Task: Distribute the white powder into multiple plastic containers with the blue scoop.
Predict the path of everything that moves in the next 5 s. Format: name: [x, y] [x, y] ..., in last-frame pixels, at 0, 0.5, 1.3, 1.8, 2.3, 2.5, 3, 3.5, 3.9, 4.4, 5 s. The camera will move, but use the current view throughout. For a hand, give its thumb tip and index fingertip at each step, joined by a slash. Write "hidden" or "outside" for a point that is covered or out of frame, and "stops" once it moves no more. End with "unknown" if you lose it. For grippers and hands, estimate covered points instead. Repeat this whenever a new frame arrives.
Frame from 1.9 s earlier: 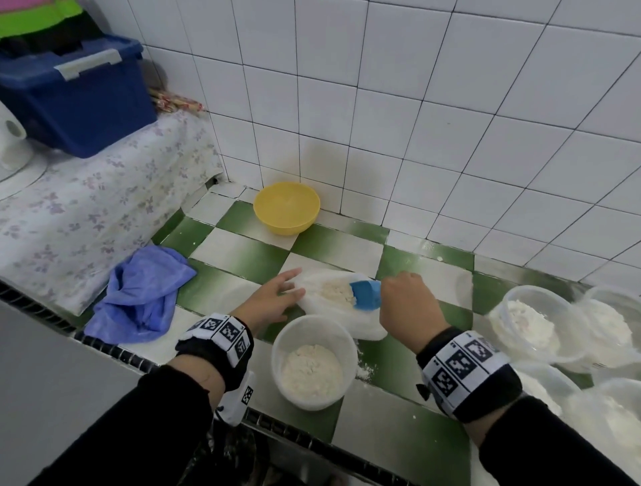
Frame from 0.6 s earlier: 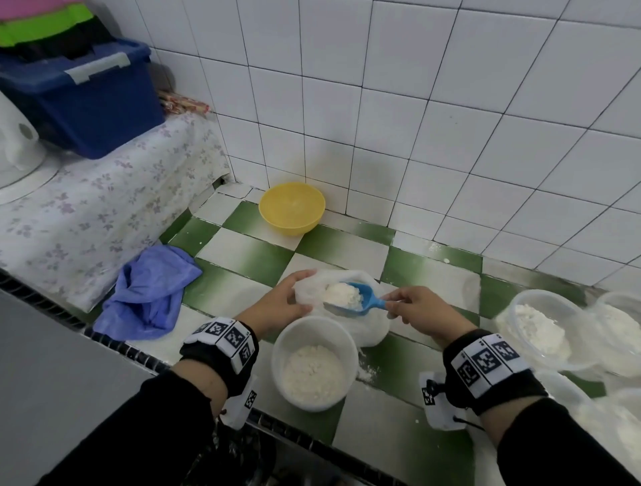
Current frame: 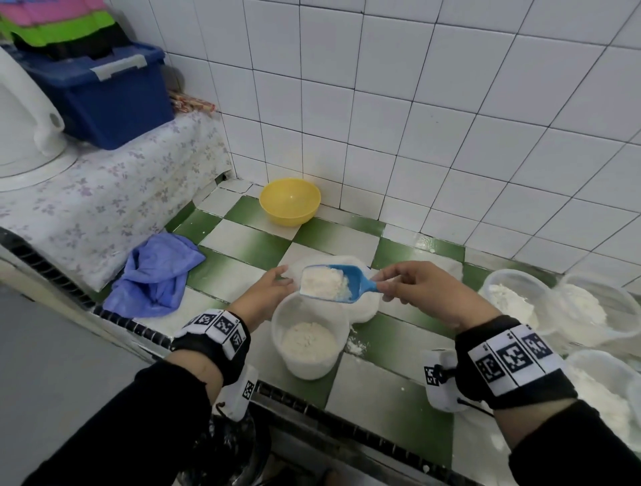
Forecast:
blue plastic scoop: [346, 284] [324, 318] [364, 270] [350, 285] [347, 280] [348, 282] [343, 282] [339, 279] [336, 277] [341, 274] [348, 285]
white plastic bag of powder: [337, 282] [337, 282] [337, 282] [334, 271] [332, 269] [333, 265] [329, 267] [325, 264] [324, 266] [325, 264] [324, 269]
left hand: [303, 289]/[288, 270] [290, 294]/[286, 282] [315, 288]/[290, 281] [304, 263]/[286, 242] [306, 295]/[295, 267] [310, 295]/[306, 257] [305, 291]/[313, 261] [300, 298]/[309, 268] [307, 291]/[310, 265] [303, 288]/[310, 261] [289, 299]/[285, 283]
right hand: [375, 285]/[370, 285] [356, 316]/[348, 312] [388, 269]/[379, 265] [370, 278]/[373, 284] [365, 278]/[368, 282] [363, 281]/[364, 287] [357, 282]/[358, 287] [353, 281]/[351, 287] [349, 280]/[348, 285] [359, 275]/[355, 283] [380, 286]/[374, 290]

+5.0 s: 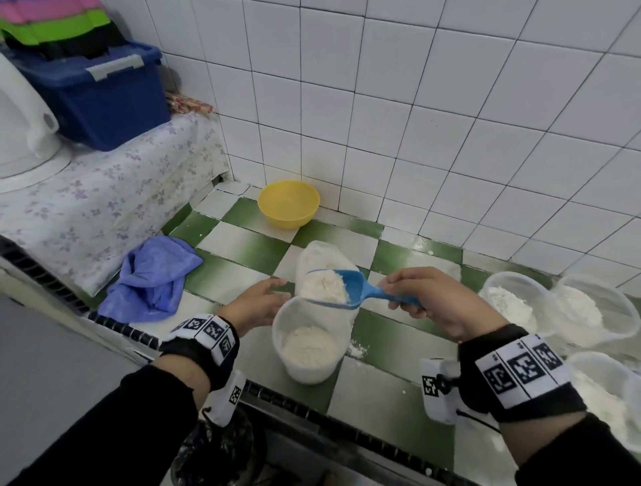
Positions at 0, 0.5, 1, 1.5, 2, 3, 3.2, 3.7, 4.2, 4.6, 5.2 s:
blue plastic scoop: [351, 289] [321, 320] [356, 268] [353, 284] [357, 273] [353, 284] [354, 285] [353, 289] [348, 297] [346, 298] [359, 286]
white plastic bag of powder: [325, 270] [325, 270] [325, 270] [333, 268] [337, 272] [338, 271] [339, 274] [347, 271] [337, 273] [338, 273] [337, 283]
left hand: [290, 302]/[285, 286] [289, 306]/[288, 309] [299, 292]/[307, 287] [305, 279]/[311, 275] [317, 297]/[307, 267] [315, 287]/[322, 276] [310, 295]/[319, 282] [310, 301]/[332, 285] [299, 297]/[317, 274] [305, 295]/[325, 278] [300, 295]/[311, 277]
right hand: [383, 290]/[377, 294] [359, 317]/[346, 315] [386, 272]/[380, 273] [373, 287]/[372, 289] [375, 272]/[373, 273] [372, 279]/[371, 285] [373, 284]/[375, 289] [369, 292]/[373, 296] [366, 298]/[366, 299] [361, 301]/[362, 305] [383, 293]/[377, 297]

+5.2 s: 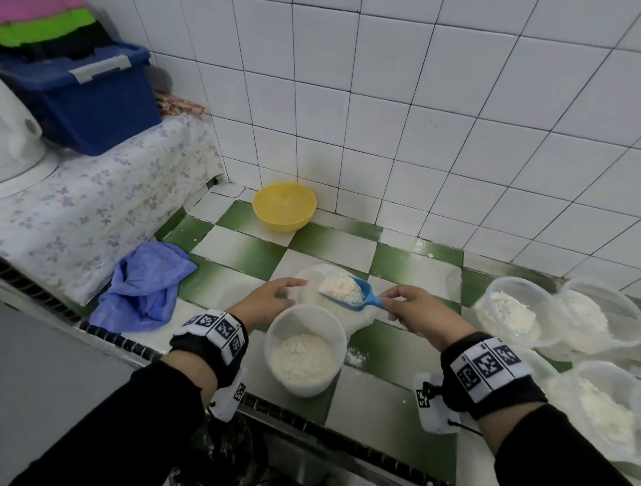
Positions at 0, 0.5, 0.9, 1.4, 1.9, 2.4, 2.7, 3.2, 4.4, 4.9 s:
blue plastic scoop: [357, 294] [346, 320] [319, 336] [353, 282] [356, 289] [352, 305] [349, 306] [353, 294] [324, 336] [366, 278]
white plastic bag of powder: [333, 295] [331, 307] [331, 307] [331, 307] [335, 290] [338, 288] [339, 290] [337, 290] stops
left hand: [297, 303]/[308, 284] [297, 318]/[295, 304] [295, 319]/[294, 318] [292, 305]/[296, 296] [309, 307]/[307, 296] [313, 301]/[321, 286] [315, 302]/[324, 293] [309, 300]/[319, 287] [293, 314]/[293, 301] [301, 304]/[307, 303]
right hand: [382, 301]/[376, 305] [378, 318]/[368, 321] [362, 329]/[340, 321] [389, 291]/[380, 291] [382, 289]/[374, 285] [378, 302]/[376, 312] [366, 307]/[363, 315] [377, 298]/[370, 305] [361, 329]/[344, 322] [396, 280]/[387, 283]

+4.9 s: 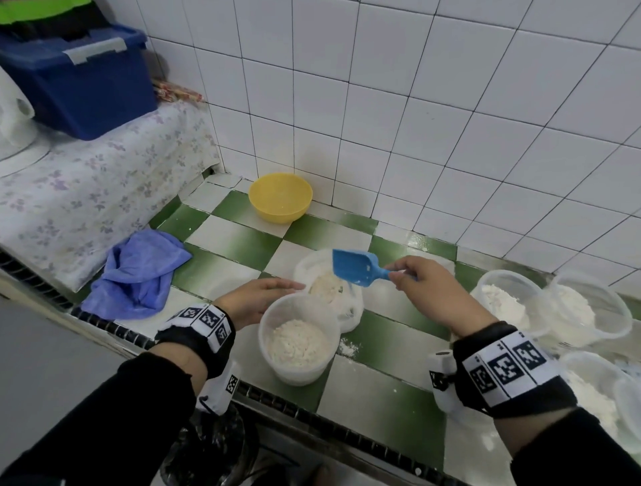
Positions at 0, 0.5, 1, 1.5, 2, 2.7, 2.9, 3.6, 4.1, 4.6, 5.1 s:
blue plastic scoop: [361, 269] [343, 269] [344, 275] [335, 281] [333, 283] [343, 272] [336, 296] [317, 317] [350, 268] [328, 253] [335, 277]
white plastic bag of powder: [329, 288] [329, 288] [320, 275] [325, 273] [323, 270] [322, 273] [322, 273] [322, 273] [322, 273] [317, 263] [309, 264]
left hand: [295, 294]/[301, 293] [305, 290]/[305, 289] [301, 281]/[299, 258] [300, 287]/[306, 252] [296, 286]/[306, 270] [283, 291]/[282, 271] [281, 297]/[277, 279] [283, 301]/[275, 284] [297, 291]/[280, 283] [285, 296]/[298, 288] [281, 264]/[289, 256]
right hand: [390, 271]/[381, 273] [364, 267]/[359, 271] [368, 268]/[370, 283] [349, 280]/[352, 291] [347, 285]/[348, 293] [375, 276]/[367, 285] [374, 290]/[360, 295] [358, 319]/[338, 308] [378, 267]/[385, 284] [348, 250]/[352, 260] [357, 277]/[355, 294]

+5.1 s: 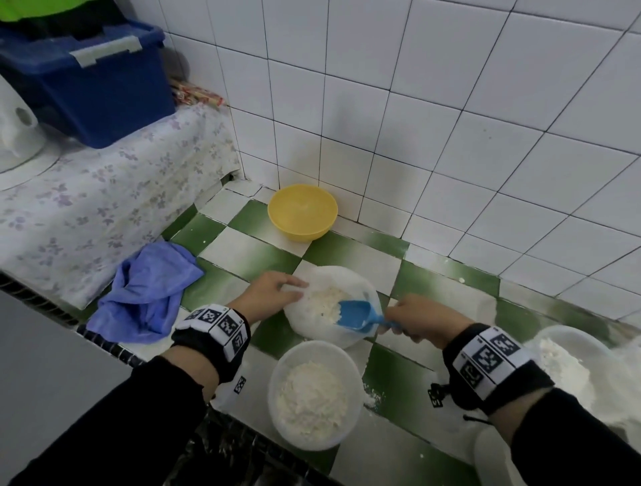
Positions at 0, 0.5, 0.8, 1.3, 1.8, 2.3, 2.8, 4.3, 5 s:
blue plastic scoop: [360, 317] [352, 281] [361, 293] [347, 326] [358, 321] [369, 326] [355, 332] [337, 397] [371, 330]
white plastic bag of powder: [330, 305] [330, 297] [329, 303] [335, 315] [333, 318] [339, 319] [346, 320] [331, 335] [323, 332]
left hand: [299, 296]/[308, 286] [299, 322]/[312, 297] [294, 319]/[310, 292] [309, 323]/[322, 293] [303, 331]/[311, 297] [299, 336]/[312, 300] [315, 345]/[334, 311] [290, 338]/[297, 316] [294, 331]/[306, 316]
right hand: [384, 320]/[382, 339] [369, 289]/[371, 290] [383, 290]/[392, 305] [371, 329]/[376, 348] [385, 320]/[383, 339] [386, 320]/[388, 340] [371, 331]/[371, 349] [374, 398]/[366, 391] [399, 335]/[404, 351]

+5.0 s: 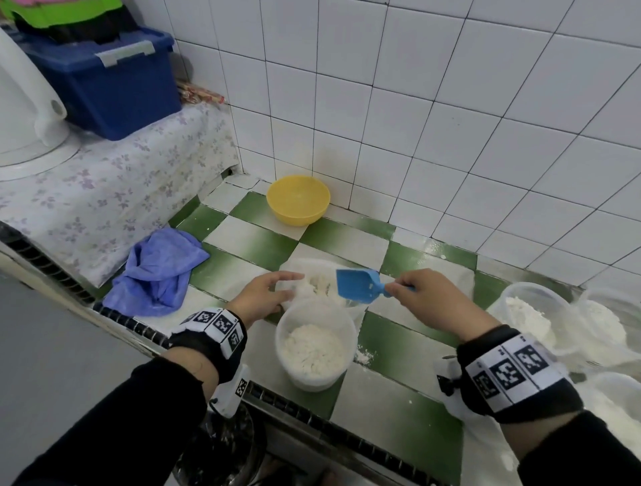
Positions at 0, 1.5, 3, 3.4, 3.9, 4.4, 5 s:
blue plastic scoop: [363, 286] [343, 274] [349, 276] [346, 293] [341, 282] [334, 291] [345, 275]
white plastic bag of powder: [320, 287] [318, 274] [323, 277] [322, 281] [320, 277] [327, 277] [322, 273]
left hand: [294, 296]/[305, 281] [295, 284]/[284, 255] [293, 290]/[286, 272] [298, 282]/[273, 269] [286, 275]/[273, 271] [304, 278]/[298, 265] [299, 300]/[306, 290]
right hand: [386, 286]/[391, 302] [360, 272]/[374, 282] [361, 268]/[371, 279] [361, 289]/[364, 307] [355, 276]/[361, 291] [347, 287]/[347, 304] [361, 271]/[365, 288]

